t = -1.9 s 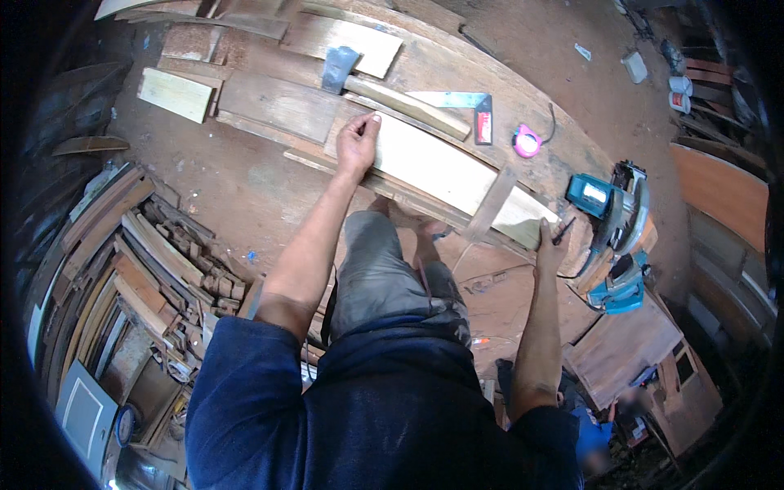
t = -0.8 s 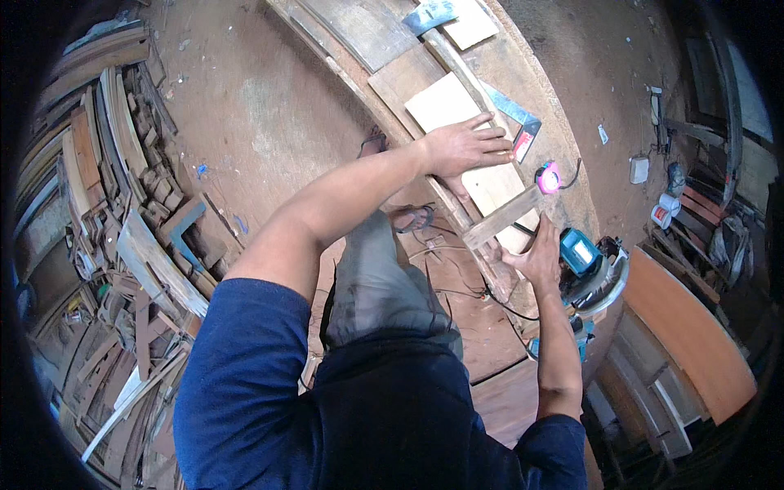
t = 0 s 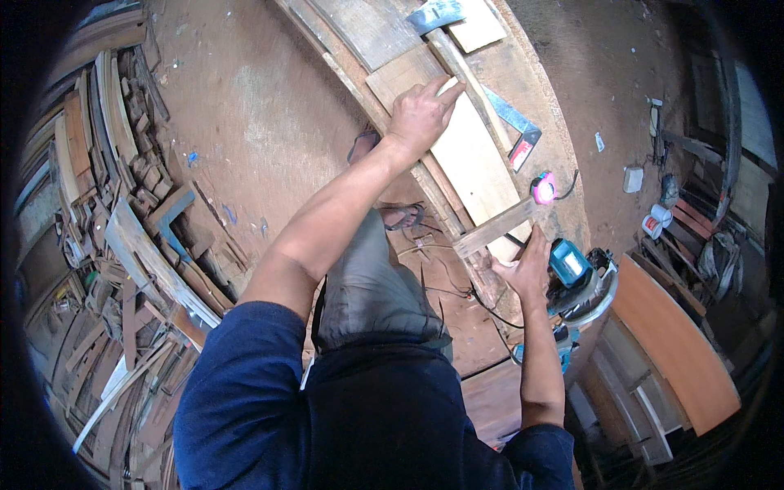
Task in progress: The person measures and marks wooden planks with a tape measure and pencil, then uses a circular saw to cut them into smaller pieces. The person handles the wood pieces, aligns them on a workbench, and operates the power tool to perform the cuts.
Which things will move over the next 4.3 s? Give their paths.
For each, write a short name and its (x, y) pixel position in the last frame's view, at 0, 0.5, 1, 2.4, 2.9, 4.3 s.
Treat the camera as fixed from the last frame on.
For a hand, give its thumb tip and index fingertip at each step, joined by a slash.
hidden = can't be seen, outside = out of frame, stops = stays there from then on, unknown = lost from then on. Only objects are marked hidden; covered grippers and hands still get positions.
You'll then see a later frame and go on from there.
pale wooden plank: (474, 168) (471, 168) (475, 173) (480, 189) (472, 186) (482, 192)
teal circular saw: (581, 281) (581, 281) (581, 281) (581, 281) (581, 281) (573, 327)
left hand: (456, 103)/(455, 86) (455, 93)/(453, 80) (480, 152)/(485, 113) (458, 202)/(510, 166) (455, 204)/(505, 162) (447, 197)/(494, 164)
right hand: (496, 260)/(539, 225) (498, 260)/(538, 225) (497, 260)/(540, 225) (545, 280)/(545, 276) (535, 274)/(537, 273) (564, 341)/(567, 336)

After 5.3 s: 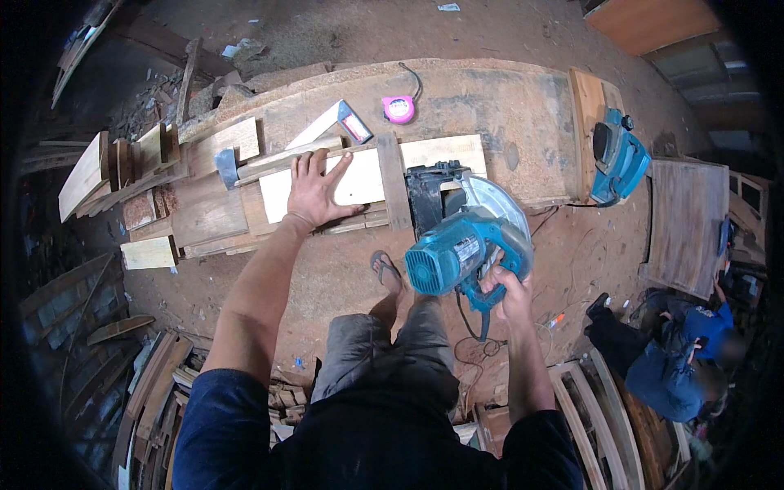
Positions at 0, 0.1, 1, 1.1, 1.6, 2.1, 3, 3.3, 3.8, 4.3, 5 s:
pale wooden plank: (365, 176) (366, 177) (366, 179) (365, 180) (365, 180) (367, 182) (369, 182) (362, 181) (342, 185) (362, 179) (364, 191)
teal circular saw: (472, 235) (471, 230) (466, 205) (466, 203) (463, 188) (463, 178) (451, 130) (511, 143) (544, 128) (539, 137) (539, 137)
left hand: (359, 210)/(350, 154) (359, 209)/(349, 155) (361, 212)/(351, 156) (362, 213)/(352, 156) (364, 214)/(352, 158) (365, 214)/(352, 159) (364, 213)/(351, 158) (366, 213)/(354, 156) (278, 202)/(273, 197) (277, 189)/(278, 187) (269, 187)/(277, 191)
right hand: (496, 269)/(498, 259) (497, 263)/(497, 253) (500, 236)/(500, 229) (500, 233)/(501, 222) (500, 212)/(500, 203) (501, 200)/(497, 188) (492, 149)/(486, 135) (549, 160)/(548, 150) (542, 154)/(552, 140) (499, 174)/(508, 157) (473, 165)/(452, 121)

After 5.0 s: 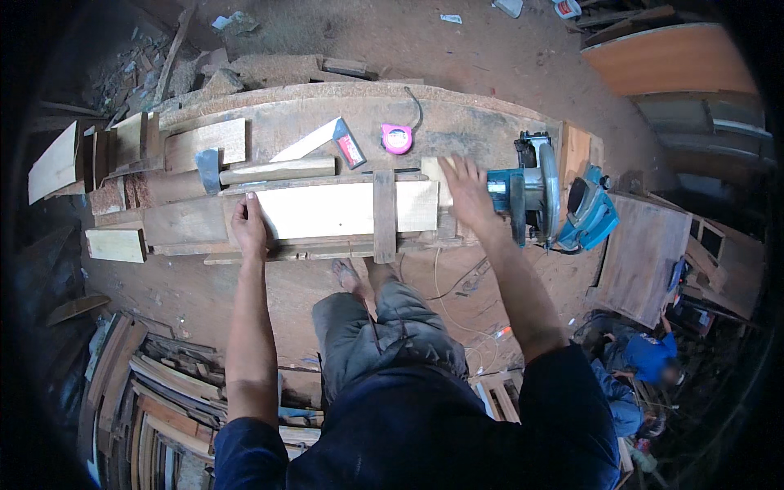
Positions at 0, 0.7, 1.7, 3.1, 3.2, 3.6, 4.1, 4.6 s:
small pale wood offcut: (437, 178) (443, 134) stops
left hand: (251, 195)/(258, 199) (249, 195)/(254, 195) (251, 196)/(260, 201) (269, 192)/(260, 191) (268, 193)/(255, 192) (343, 236)/(342, 182) (341, 237)/(338, 182) unknown
right hand: (456, 201)/(445, 157) (420, 201)/(415, 196) (427, 202)/(422, 196) (471, 190)/(473, 181) (473, 194)/(479, 183) (453, 192)/(447, 188) (482, 209)/(488, 197) (452, 186)/(443, 185)

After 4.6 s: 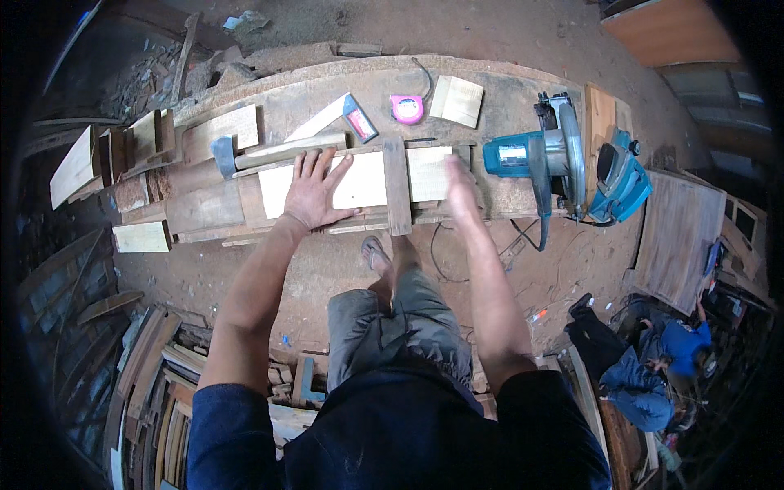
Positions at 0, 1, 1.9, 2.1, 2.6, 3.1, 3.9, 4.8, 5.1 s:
teal circular saw: (544, 156) (558, 171) (472, 256) (463, 254) (466, 253) (463, 243) (464, 222) (465, 192) (460, 225)
right hand: (470, 154)/(462, 155) (566, 183)/(572, 176) (499, 291)/(495, 273) (491, 285)/(489, 267) (486, 287)/(488, 275) (486, 278)/(488, 258) (491, 261)/(490, 239) (498, 234)/(497, 211) (494, 273)/(491, 250)

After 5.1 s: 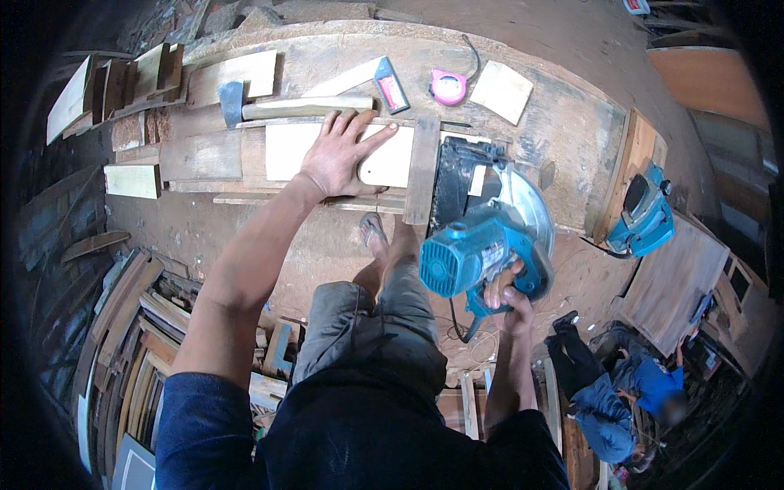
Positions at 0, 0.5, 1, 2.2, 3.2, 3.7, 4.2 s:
pale wooden plank: (382, 157) (382, 156) (383, 158) (383, 159) (378, 162) (369, 164) (364, 154)
teal circular saw: (485, 228) (487, 222) (490, 210) (498, 190) (589, 145) (582, 144) (582, 144)
left hand: (377, 188)/(394, 127) (375, 189)/(391, 127) (377, 190)/(390, 128) (381, 190)/(393, 128) (379, 194)/(387, 135) (285, 149)/(283, 151) (279, 142)/(274, 149)
right hand: (510, 288)/(511, 262) (511, 279)/(515, 253) (517, 261)/(518, 235) (530, 245)/(527, 209) (582, 176)/(589, 159) (516, 172)/(542, 162) (462, 166)/(465, 163)

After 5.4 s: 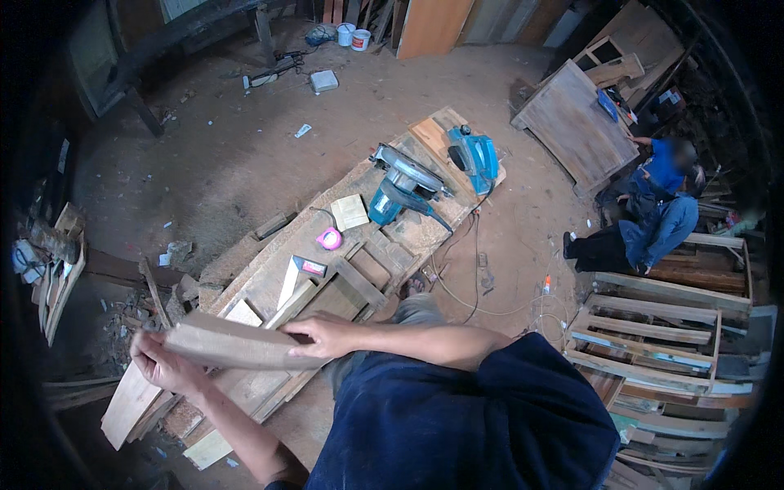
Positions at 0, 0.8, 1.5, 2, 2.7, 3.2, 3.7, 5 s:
pale wooden plank: (243, 344) (379, 211) (409, 169) (427, 145) (383, 177) (390, 209) (366, 247) (336, 279)
brownish wooden plank: (453, 121) (453, 121) (458, 154) (481, 151) (401, 184) (384, 198) (361, 236) (336, 245)
left hand: (147, 333)/(149, 334) (341, 196)/(345, 191) (370, 129)/(358, 136) (399, 115)/(397, 123) (375, 148)/(390, 140) (317, 189)/(335, 160) (266, 204)/(270, 203) (234, 260)/(208, 249)
right hand: (293, 356)/(280, 329) (472, 155)/(477, 144) (485, 176)/(488, 172) (514, 148)/(514, 160) (471, 192)/(459, 197) (485, 233)/(429, 209) (457, 264)/(406, 239) (451, 289)/(382, 245)

